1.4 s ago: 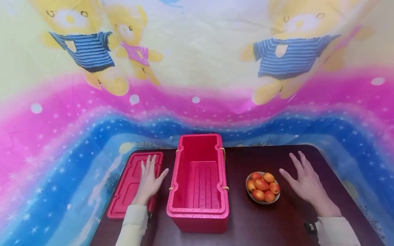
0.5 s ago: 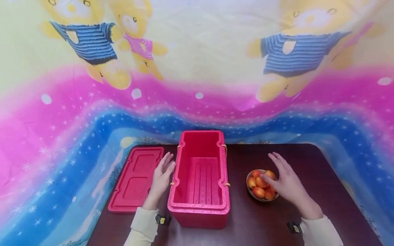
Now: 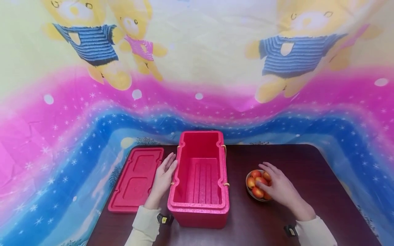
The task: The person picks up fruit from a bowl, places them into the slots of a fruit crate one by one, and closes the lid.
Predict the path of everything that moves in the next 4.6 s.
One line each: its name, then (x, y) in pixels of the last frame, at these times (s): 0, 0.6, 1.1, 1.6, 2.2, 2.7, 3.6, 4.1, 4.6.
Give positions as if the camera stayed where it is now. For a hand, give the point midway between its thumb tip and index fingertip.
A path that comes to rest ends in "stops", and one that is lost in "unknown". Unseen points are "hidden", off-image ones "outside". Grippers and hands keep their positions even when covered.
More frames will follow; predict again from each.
red-orange oval fruit: (260, 181) (260, 181) (260, 182) (260, 181) (260, 169) (255, 161) (251, 158) (251, 157) (249, 155)
right hand: (260, 175) (259, 181) (258, 182) (258, 181) (257, 169) (252, 161) (250, 158) (249, 157) (247, 155)

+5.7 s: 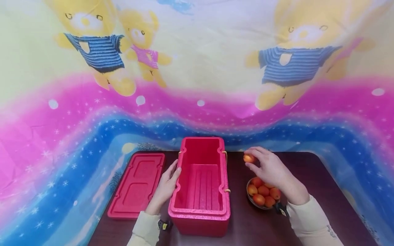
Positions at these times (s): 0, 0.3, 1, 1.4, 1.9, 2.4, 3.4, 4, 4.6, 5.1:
red-orange oval fruit: (249, 159) (247, 157) (241, 153) (234, 151) (229, 152) (225, 151) (214, 150) (209, 153) (204, 152) (202, 153)
right hand: (247, 159) (245, 157) (239, 155) (234, 154) (229, 154) (225, 154) (214, 156) (208, 158) (204, 158) (200, 160)

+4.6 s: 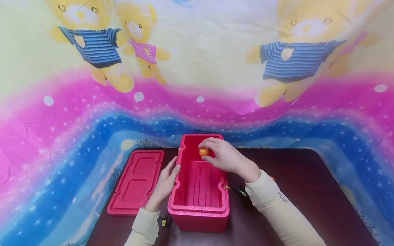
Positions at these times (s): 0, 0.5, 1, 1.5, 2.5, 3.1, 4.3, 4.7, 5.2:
red-orange oval fruit: (204, 152) (201, 153) (199, 154) (196, 156) (196, 161) stops
right hand: (203, 156) (200, 157) (198, 158) (195, 159) (195, 162) (201, 161) (268, 171) (271, 184) (270, 186)

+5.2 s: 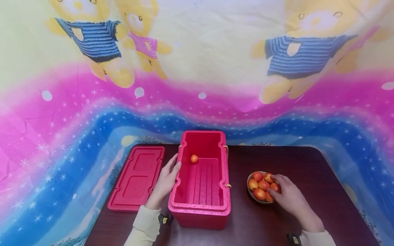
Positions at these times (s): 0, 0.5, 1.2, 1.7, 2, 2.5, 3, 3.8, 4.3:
yellow-orange oval fruit: (269, 178) (269, 178) (267, 175) (265, 174) (265, 175) (266, 174) (267, 165) (262, 153) (262, 145)
right hand: (272, 185) (270, 180) (267, 176) (263, 174) (263, 174) (266, 173) (268, 165) (263, 153) (262, 146)

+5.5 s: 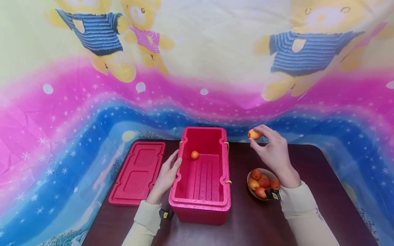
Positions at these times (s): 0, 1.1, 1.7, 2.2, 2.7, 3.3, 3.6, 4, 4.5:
yellow-orange oval fruit: (254, 134) (247, 126) (240, 126) (235, 125) (229, 127) (223, 130) (220, 132) (216, 133) (210, 138)
right hand: (254, 135) (247, 128) (239, 127) (235, 127) (228, 129) (223, 132) (219, 134) (215, 135) (210, 139)

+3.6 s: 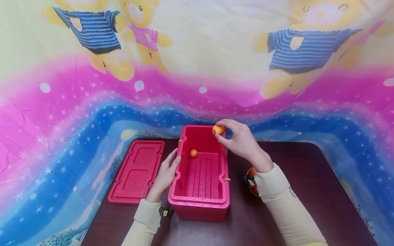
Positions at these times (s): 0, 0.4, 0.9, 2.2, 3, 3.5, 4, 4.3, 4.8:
yellow-orange oval fruit: (219, 130) (214, 131) (209, 136) (201, 144) (199, 148) (198, 148) (198, 146) (198, 145) (200, 152)
right hand: (218, 132) (213, 134) (208, 138) (201, 148) (199, 152) stops

